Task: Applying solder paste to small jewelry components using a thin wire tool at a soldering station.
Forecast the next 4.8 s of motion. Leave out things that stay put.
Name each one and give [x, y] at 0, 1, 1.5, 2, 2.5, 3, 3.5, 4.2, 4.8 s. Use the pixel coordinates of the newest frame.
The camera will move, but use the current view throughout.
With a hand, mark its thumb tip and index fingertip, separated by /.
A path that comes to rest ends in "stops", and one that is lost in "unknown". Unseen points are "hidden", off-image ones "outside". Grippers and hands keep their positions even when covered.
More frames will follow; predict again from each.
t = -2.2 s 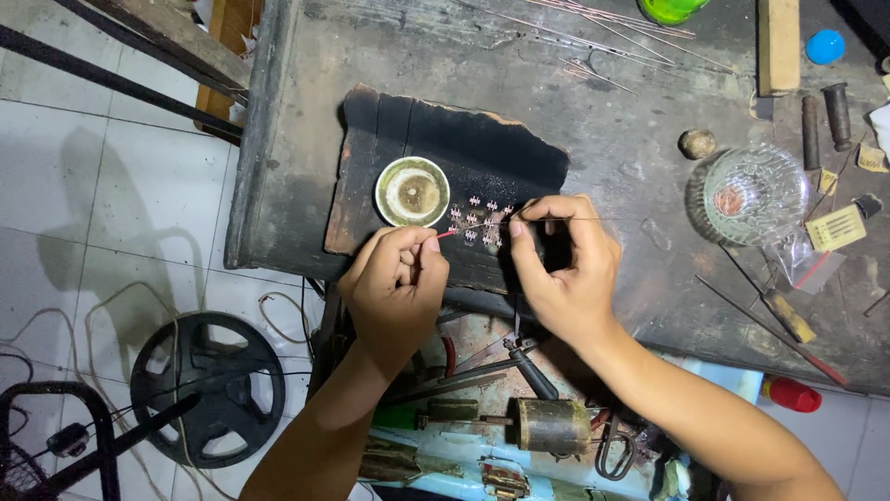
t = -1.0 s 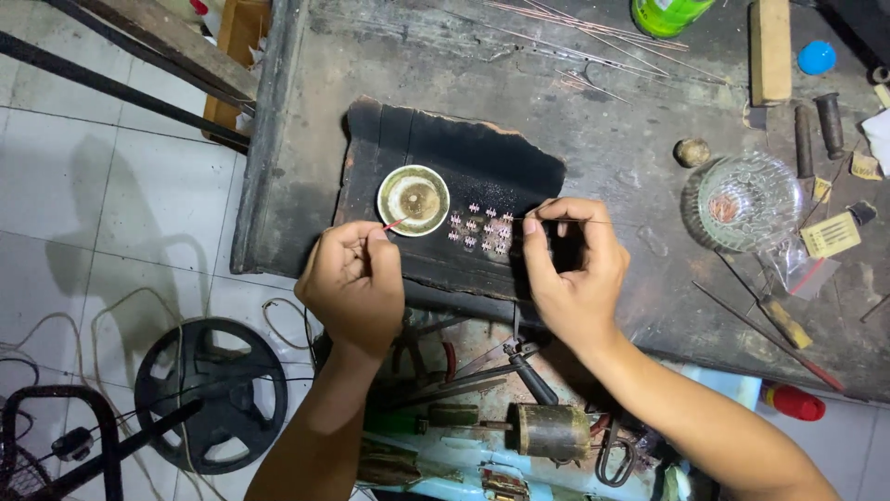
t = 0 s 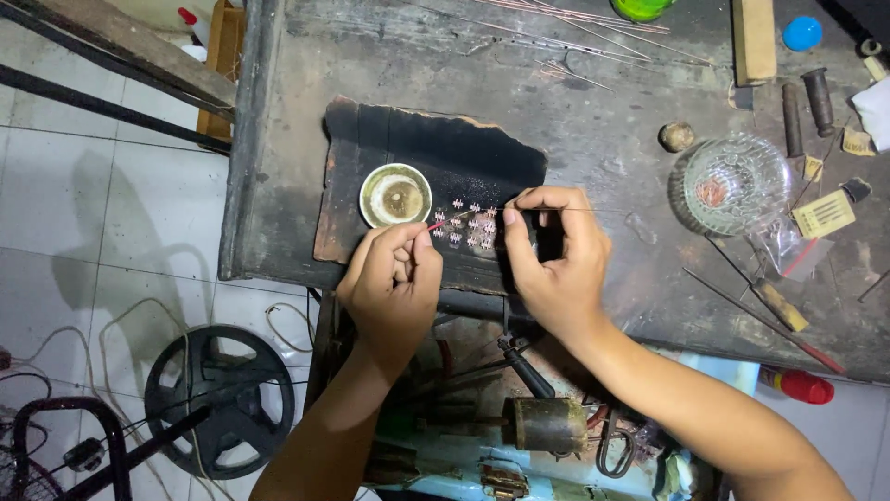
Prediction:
red-handled thin metal pick: [439, 224] [440, 223] [440, 222] [440, 222] [438, 222] [382, 222] [375, 220] [431, 224] [435, 225]
left hand: [412, 232]/[419, 227] [418, 228]/[424, 220] [417, 229]/[423, 221] [417, 228]/[423, 220] [419, 228]/[425, 221] [358, 230]/[362, 227] [353, 227]/[359, 222] [403, 233]/[411, 226] [414, 229]/[419, 224]

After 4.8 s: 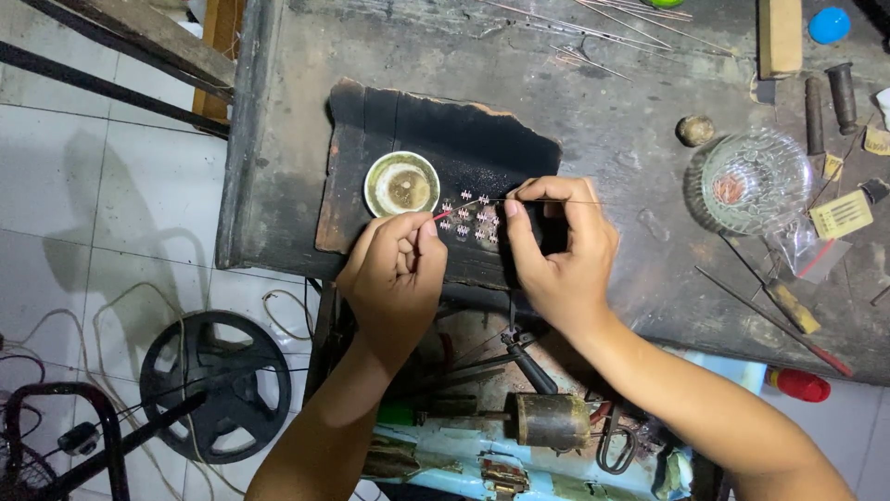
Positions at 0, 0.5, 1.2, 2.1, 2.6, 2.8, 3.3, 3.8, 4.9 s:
red-handled thin metal pick: [444, 214] [443, 215] [441, 214] [377, 210] [380, 208] [377, 209] [380, 211] [395, 228] [421, 235]
thin dark wire: [552, 200] [551, 201] [551, 200] [554, 204] [547, 208] [546, 208] [546, 209] [542, 214] [535, 216]
left hand: [421, 218]/[427, 213] [418, 219]/[426, 214] [418, 219]/[424, 213] [350, 219]/[358, 217] [355, 215]/[364, 214] [352, 215]/[360, 216] [354, 219]/[361, 220] [367, 232]/[379, 231] [390, 236]/[401, 237]
right hand: [516, 196]/[525, 198] [514, 197]/[523, 199] [515, 197]/[524, 198] [518, 203]/[528, 202] [505, 209]/[517, 209] [506, 211]/[518, 211] [506, 212]/[517, 212] [500, 216]/[511, 216] [491, 225]/[501, 220]

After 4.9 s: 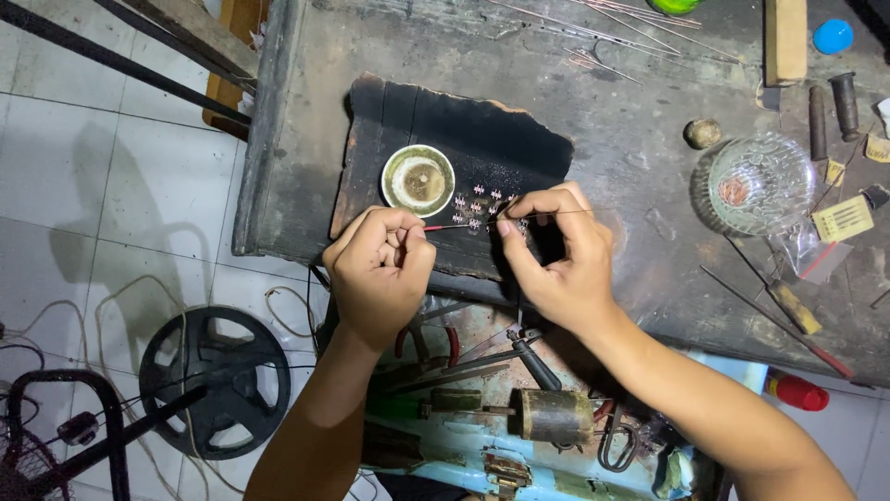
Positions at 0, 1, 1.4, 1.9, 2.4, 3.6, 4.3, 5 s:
red-handled thin metal pick: [437, 228] [437, 228] [436, 228] [425, 223] [395, 205] [432, 227] stops
left hand: [407, 228]/[418, 230] [407, 227]/[418, 229] [406, 227]/[417, 229] [396, 225]/[404, 226] [371, 211]/[380, 210] [400, 226]/[411, 226] stops

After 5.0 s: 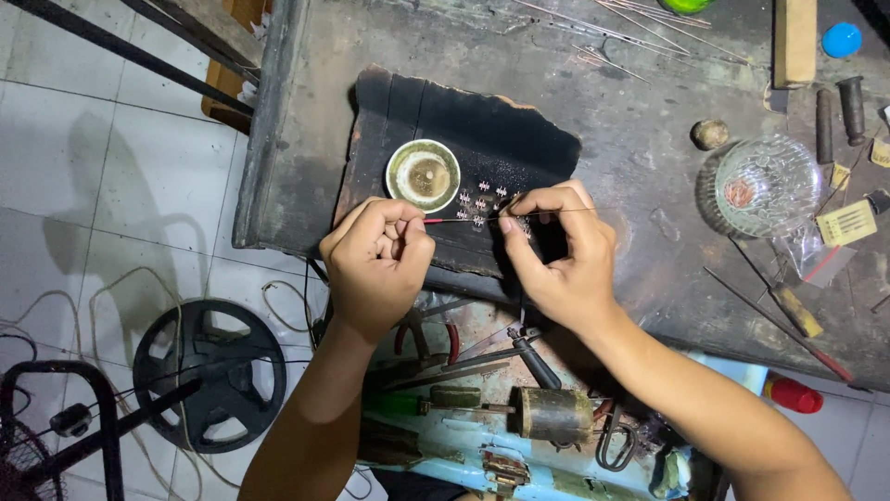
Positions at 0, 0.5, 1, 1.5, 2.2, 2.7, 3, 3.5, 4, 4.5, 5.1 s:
red-handled thin metal pick: [437, 221] [437, 220] [438, 221] [438, 221] [401, 208] [393, 201] [396, 196] [399, 198] [407, 209] [425, 213] [424, 213]
left hand: [407, 220]/[418, 219] [407, 219]/[419, 218] [407, 220]/[418, 219] [407, 220]/[419, 219] [376, 211]/[386, 208] [368, 207]/[378, 203] [369, 202]/[378, 201] [372, 202]/[382, 204] [379, 210]/[392, 213] [396, 213]/[404, 214] [395, 214]/[406, 213]
right hand: [505, 217]/[518, 213] [505, 217]/[518, 214] [505, 216]/[517, 212] [507, 217]/[520, 213] [511, 218]/[522, 213] [512, 218]/[524, 213] [515, 218]/[527, 213] [508, 203]/[522, 201] [495, 204]/[512, 204] [496, 205]/[505, 203] [491, 207]/[500, 205]

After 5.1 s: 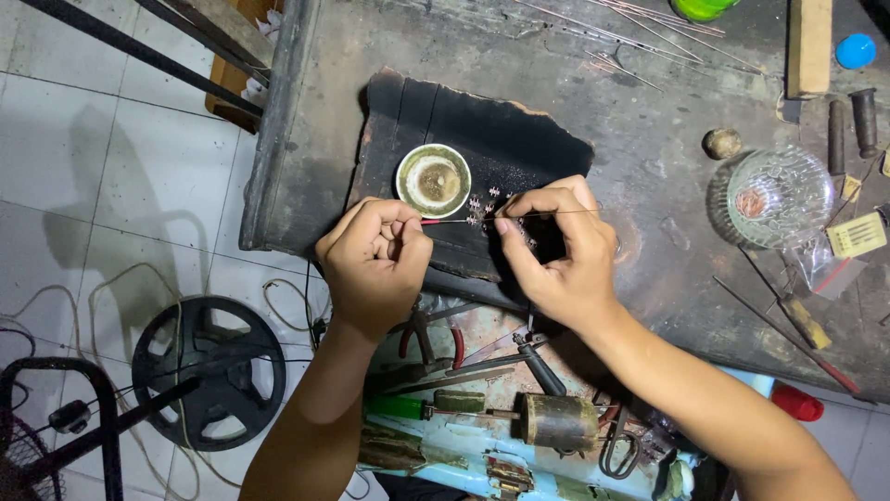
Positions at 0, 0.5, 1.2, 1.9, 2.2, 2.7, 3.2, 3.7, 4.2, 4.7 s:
red-handled thin metal pick: [434, 221] [434, 222] [434, 221] [428, 221] [429, 222] [429, 222] [429, 222] [428, 222] [429, 221] [412, 216]

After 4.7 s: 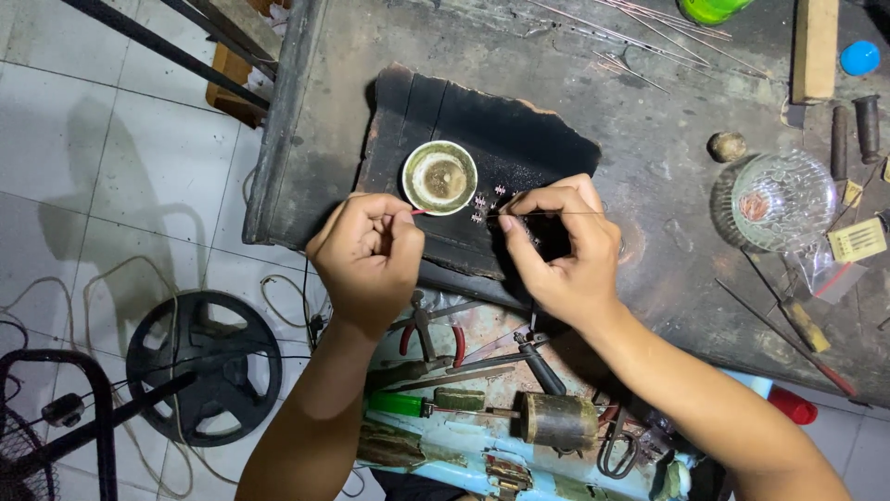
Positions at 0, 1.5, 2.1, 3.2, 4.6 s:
red-handled thin metal pick: [420, 212] [437, 218] [436, 217] [411, 196] [455, 214]
thin dark wire: [551, 214] [552, 213] [550, 213] [564, 210] [578, 203]
left hand: [397, 213]/[407, 210] [407, 217]/[418, 219] [406, 216]/[417, 218] [388, 204]/[397, 198] [426, 213]/[437, 210]
right hand: [507, 213]/[517, 211] [508, 212]/[518, 210] [505, 213]/[515, 211] [518, 207]/[531, 206] [535, 201]/[545, 201]

